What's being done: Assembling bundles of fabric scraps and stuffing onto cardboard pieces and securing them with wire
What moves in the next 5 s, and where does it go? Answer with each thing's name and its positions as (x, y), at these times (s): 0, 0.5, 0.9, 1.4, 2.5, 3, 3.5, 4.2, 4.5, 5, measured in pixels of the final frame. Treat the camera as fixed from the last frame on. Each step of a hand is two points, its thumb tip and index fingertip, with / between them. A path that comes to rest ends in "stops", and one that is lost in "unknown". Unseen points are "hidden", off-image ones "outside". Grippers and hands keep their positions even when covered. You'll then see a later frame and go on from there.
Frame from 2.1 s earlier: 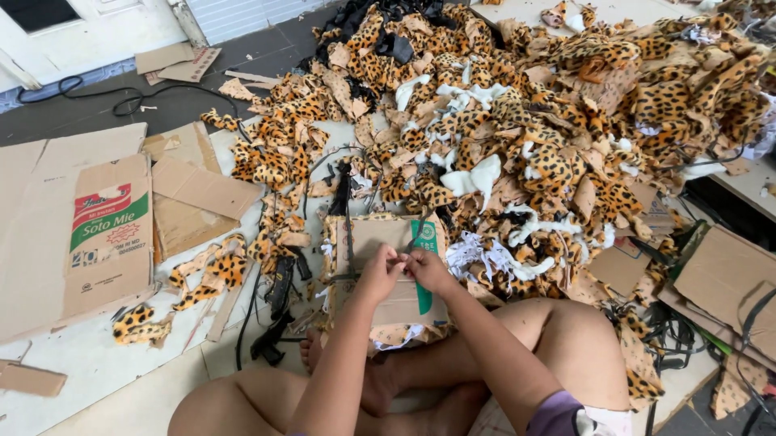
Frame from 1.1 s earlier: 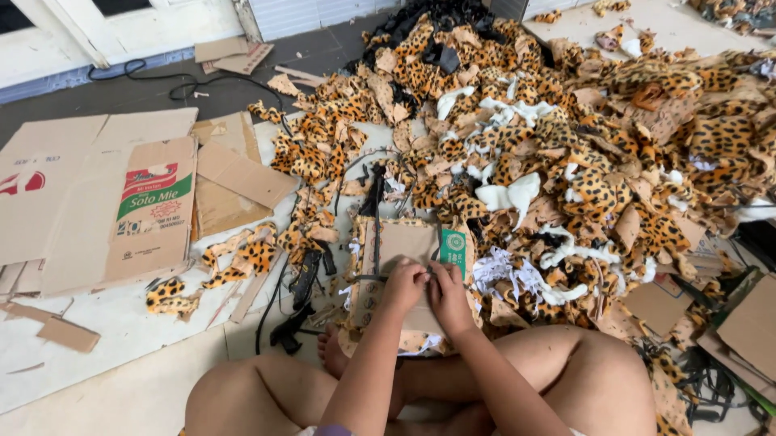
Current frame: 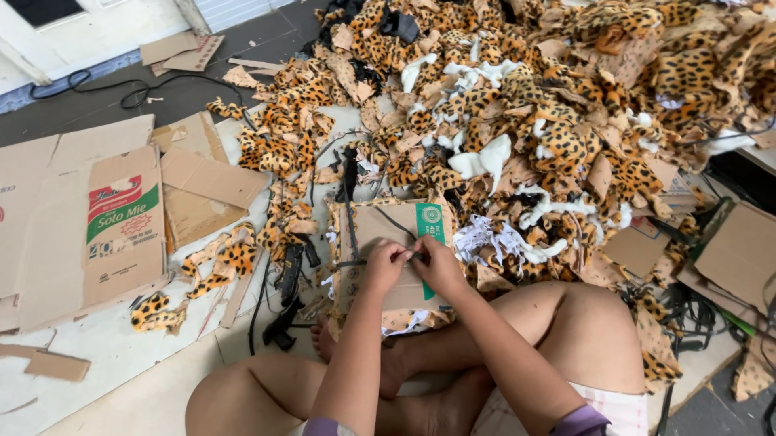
black tying strap: (410, 252) (410, 254) (411, 255) (396, 245) (389, 241) (396, 234) (380, 222) (375, 218) (385, 210) (400, 223)
left hand: (411, 252)/(408, 251) (399, 247)/(393, 250) (398, 239)/(391, 241) (380, 325)/(383, 335) (385, 229)/(387, 229) (393, 228)/(392, 210) (388, 222)/(388, 206) (386, 221)/(387, 207) (388, 222)/(388, 205) (403, 215)/(402, 217)
right hand: (411, 260)/(415, 249) (431, 263)/(431, 261) (429, 266)/(431, 263) (393, 289)/(387, 256) (394, 287)/(389, 257) (411, 203)/(408, 202) (376, 167)/(377, 166) (369, 186)/(371, 183) (367, 165)/(358, 162) (406, 224)/(398, 213)

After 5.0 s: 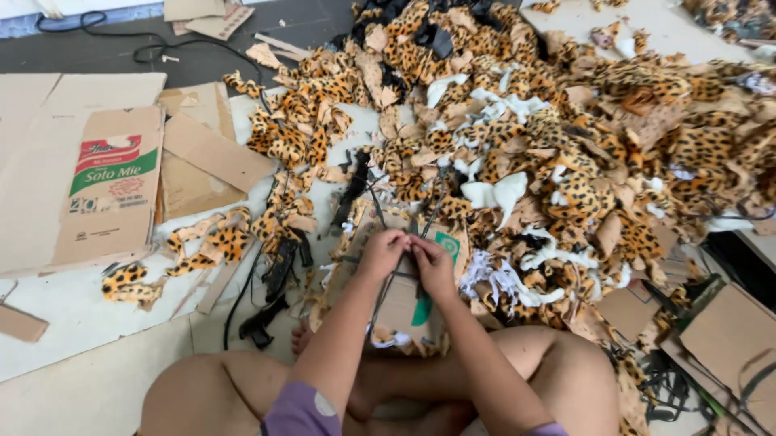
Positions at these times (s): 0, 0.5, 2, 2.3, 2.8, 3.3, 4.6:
black tying strap: (407, 245) (415, 269) (402, 274) (401, 275) (403, 271) stops
left hand: (411, 236)/(410, 237) (442, 248)/(444, 247) (396, 280)/(394, 281) (396, 281)/(396, 282) (393, 285)/(391, 274) (382, 300)/(402, 273) (380, 304)/(397, 277)
right hand: (413, 247)/(408, 235) (396, 281)/(400, 288) (408, 283)/(405, 274) (409, 280)/(407, 277) (414, 266)/(418, 264) (421, 255)/(429, 252) (406, 261)/(413, 259)

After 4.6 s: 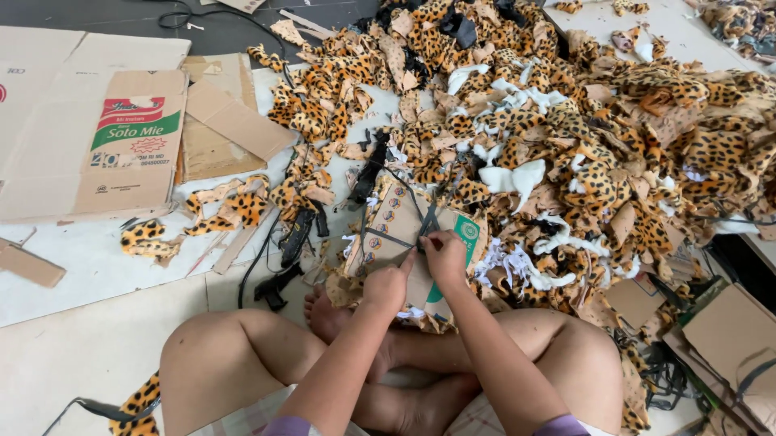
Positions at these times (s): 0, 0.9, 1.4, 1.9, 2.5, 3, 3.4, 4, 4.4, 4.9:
left hand: (396, 277)/(413, 253) (391, 251)/(390, 258) (451, 218)/(447, 219) (443, 214)/(449, 194) (419, 246)/(416, 246) (411, 243)/(410, 243) (414, 245)/(412, 245) (416, 254)/(411, 247) (412, 251)/(416, 242) (408, 249)/(411, 244)
right hand: (422, 239)/(427, 237) (411, 246)/(409, 241) (416, 255)/(416, 251) (414, 248)/(412, 251) (426, 233)/(423, 238) (416, 246)/(424, 238) (420, 245)/(420, 238) (422, 249)/(418, 245) (418, 254)/(420, 253) (429, 252)/(430, 239)

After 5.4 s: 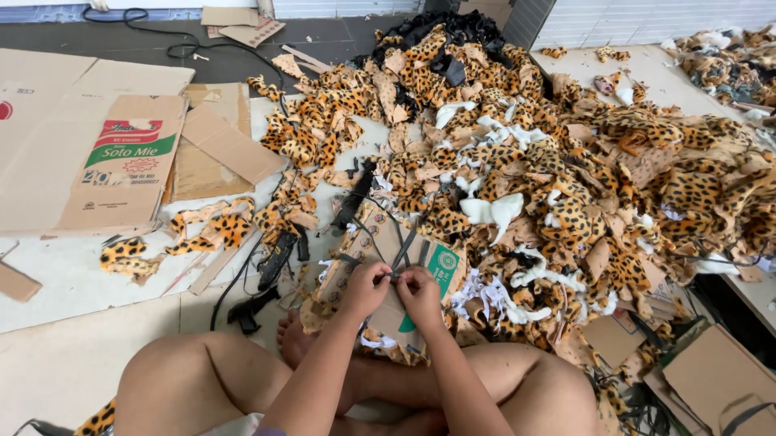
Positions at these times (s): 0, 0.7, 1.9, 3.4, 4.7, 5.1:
cardboard and fabric bundle with green label: (390, 276) (390, 276) (393, 276) outside outside outside
black tying strap: (394, 276) (396, 276) (386, 271) outside outside outside
long black strap strands: hidden hidden hidden hidden (683, 317) (659, 337)
left hand: (389, 278)/(391, 273) (390, 279)/(394, 275) (368, 273)/(371, 258) (694, 435)/(709, 382) (629, 389)/(615, 374) (618, 384)/(604, 374)
right hand: (399, 280)/(401, 279) (400, 279)/(404, 282) (382, 277)/(395, 274) outside (721, 415)/(717, 394) (641, 362)/(642, 381)

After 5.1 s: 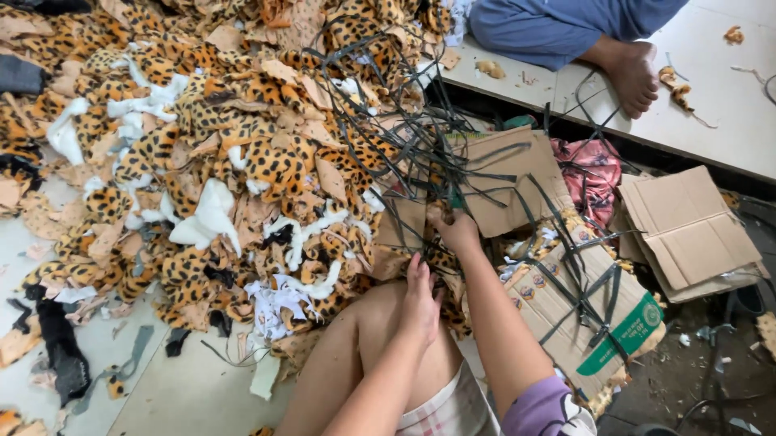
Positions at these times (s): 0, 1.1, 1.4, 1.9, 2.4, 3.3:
long black strap strands: (427, 182) (383, 221) (371, 199) (312, 260) (142, 344) (209, 386)
left hand: (422, 264)/(414, 256) (374, 280)/(355, 280) (286, 223)/(298, 240) (189, 170)/(214, 171) outside (195, 412)/(191, 402)
right hand: (431, 212)/(445, 223) (417, 147)/(411, 143) (479, 137)/(477, 138) (378, 239)/(349, 219) (174, 233)/(173, 237) (224, 326)/(234, 326)

